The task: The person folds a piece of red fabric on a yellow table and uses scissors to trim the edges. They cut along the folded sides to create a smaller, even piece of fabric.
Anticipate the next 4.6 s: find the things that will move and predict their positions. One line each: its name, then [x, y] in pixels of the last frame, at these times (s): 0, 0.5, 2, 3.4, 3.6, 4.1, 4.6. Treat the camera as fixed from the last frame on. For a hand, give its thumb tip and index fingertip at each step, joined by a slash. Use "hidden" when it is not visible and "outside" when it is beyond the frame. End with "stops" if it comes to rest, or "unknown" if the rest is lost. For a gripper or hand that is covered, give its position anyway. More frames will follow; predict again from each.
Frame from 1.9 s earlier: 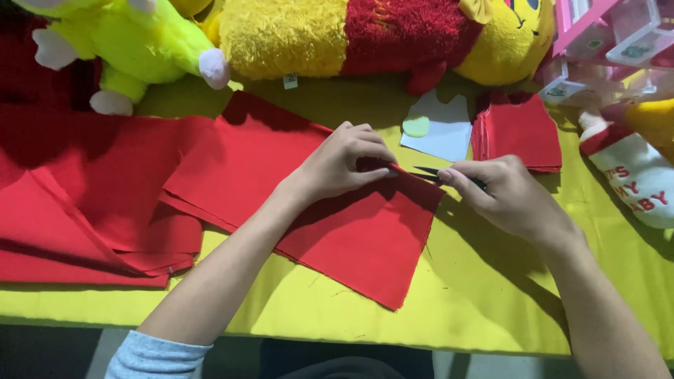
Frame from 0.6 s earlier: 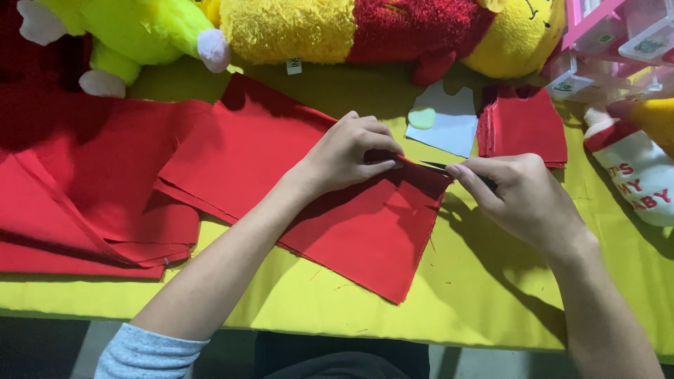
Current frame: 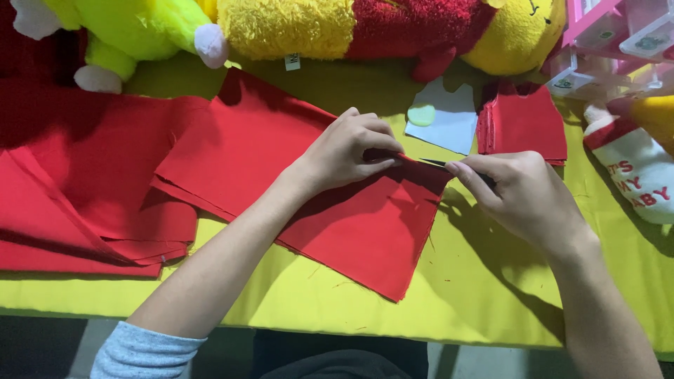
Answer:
small black thread snips: [451, 166] [447, 168] [428, 177] [432, 171] [428, 170] [423, 167] [421, 168]
left hand: [400, 161]/[400, 158] [403, 158]/[402, 159] [396, 177]/[397, 170] [393, 170]/[397, 167] [398, 174]/[400, 168] [387, 170]/[389, 159] [387, 170]/[394, 164]
right hand: [452, 171]/[453, 171] [446, 170]/[461, 186] [434, 175]/[429, 199] [436, 165]/[429, 174] [430, 167]/[418, 180] [423, 163]/[422, 182] [422, 164]/[418, 182]

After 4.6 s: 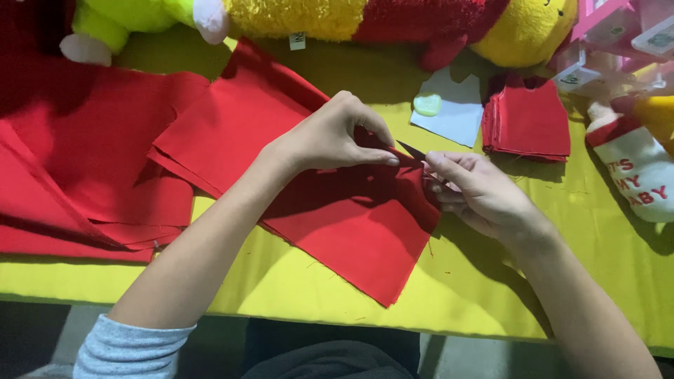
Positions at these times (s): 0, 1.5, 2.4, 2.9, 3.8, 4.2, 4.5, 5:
small black thread snips: [425, 160] [425, 164] [426, 165] [424, 163] [455, 134] [454, 161] [460, 155] [450, 152]
left hand: [392, 161]/[400, 154] [395, 160]/[402, 152] [390, 161]/[397, 152] [392, 160]/[397, 153] [389, 145]/[392, 134] [399, 152]/[402, 147] [389, 143]/[386, 134] [375, 130]/[376, 122]
right hand: [427, 156]/[422, 174] [427, 165]/[429, 179] [430, 163]/[433, 181] [425, 163]/[430, 180] [462, 134]/[451, 150] [425, 182]/[425, 178] [438, 167]/[441, 172] [441, 156]/[450, 141]

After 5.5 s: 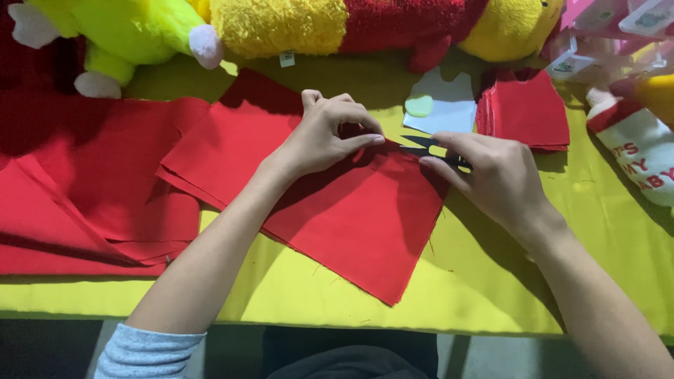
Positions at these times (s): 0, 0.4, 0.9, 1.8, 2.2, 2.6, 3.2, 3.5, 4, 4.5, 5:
small black thread snips: [435, 151] [433, 148] [419, 147] [409, 143] [405, 140] [403, 140] [403, 142] [404, 144] [396, 137] stops
left hand: [378, 141]/[381, 135] [380, 141]/[382, 136] [379, 139]/[380, 135] [377, 142]/[376, 133] [377, 143]/[376, 133] [379, 143]/[379, 131] [358, 135]/[363, 123] stops
right hand: [429, 158]/[433, 139] [430, 154]/[432, 135] [420, 159]/[414, 129] [415, 156]/[410, 134] [410, 154]/[404, 132] [406, 154]/[402, 131] [408, 152]/[402, 132] [410, 153]/[404, 134] [400, 151]/[397, 129] stops

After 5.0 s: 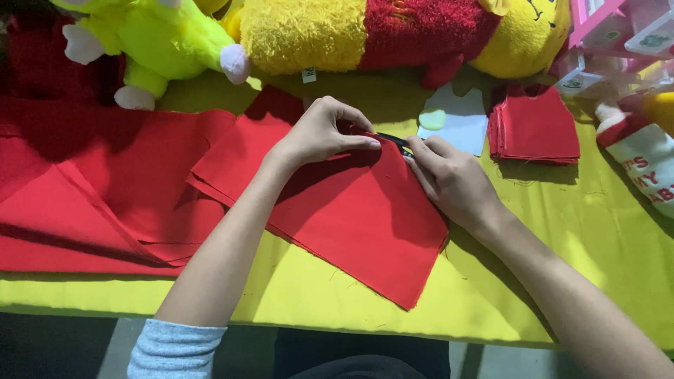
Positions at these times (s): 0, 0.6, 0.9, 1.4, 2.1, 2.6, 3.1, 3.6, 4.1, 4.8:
folded red fabric rectangle: [321, 197] [327, 195] [330, 193] [370, 218] [373, 221] [370, 207] [372, 216] [372, 220] stops
small black thread snips: [405, 147] [406, 154] [415, 150] [454, 142] [430, 145] [376, 222] [292, 282] [286, 282] [289, 292] [280, 297]
left hand: [372, 145]/[378, 134] [355, 133]/[354, 125] [362, 133]/[352, 126] [366, 160]/[339, 158] [309, 188]/[307, 164] [327, 155]/[322, 141] [323, 136]/[308, 136] [325, 135]/[306, 139] [328, 149]/[307, 142] [328, 158]/[301, 145]
right hand: [411, 160]/[406, 142] [411, 162]/[396, 148] [408, 169]/[412, 144] [441, 161]/[448, 150] [434, 159]/[435, 135] [363, 238]/[361, 207] [305, 262]/[291, 243] [297, 251]/[291, 255] [286, 266]/[286, 262] [280, 267]/[284, 267]

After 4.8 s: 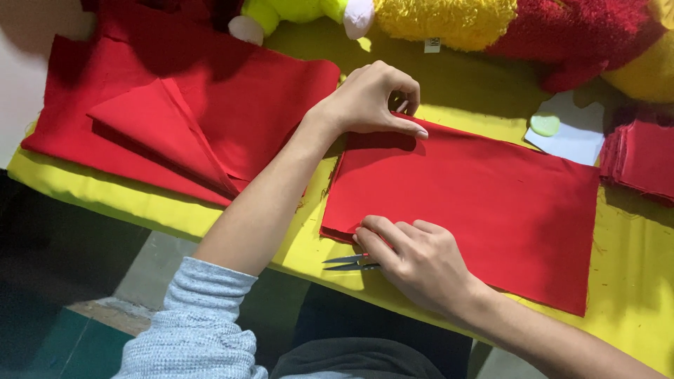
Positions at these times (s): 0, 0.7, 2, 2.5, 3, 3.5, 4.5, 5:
small black thread snips: [359, 262] [365, 264] [474, 181] [534, 160] [535, 141] [539, 145] [522, 147] [513, 149]
left hand: [427, 137]/[402, 116] [423, 145]/[410, 112] [380, 112]/[376, 103] [463, 142]/[462, 118] [471, 142]/[459, 132] [473, 136]/[468, 135] [502, 241]/[489, 157] [502, 241]/[490, 158]
right hand: [364, 233]/[368, 234] [355, 243]/[356, 234] [493, 187]/[491, 144] [534, 159]/[523, 132] [542, 158]/[543, 116] [552, 158]/[551, 127] [527, 159]/[529, 132] [535, 153]/[526, 138]

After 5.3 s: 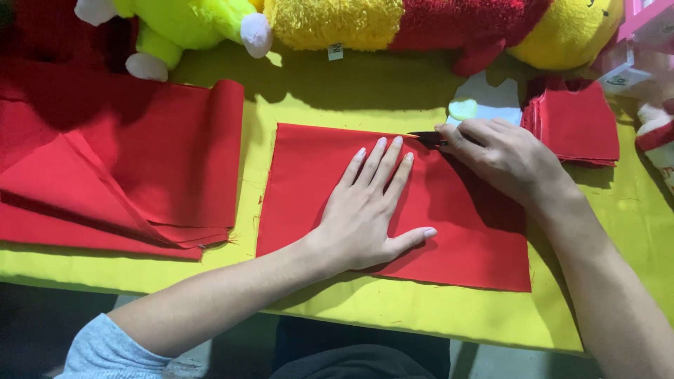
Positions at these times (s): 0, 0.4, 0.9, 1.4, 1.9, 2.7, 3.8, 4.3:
small black thread snips: [435, 139] [435, 138] [436, 139] [432, 137] [426, 136] [419, 135] [438, 129] [428, 130]
right hand: [455, 139]/[444, 128] [454, 141]/[444, 126] [454, 143]/[442, 130] [452, 138]/[438, 127] [444, 142]/[432, 126] [440, 141]/[423, 125] [454, 133]/[442, 115] [435, 140]/[432, 117]

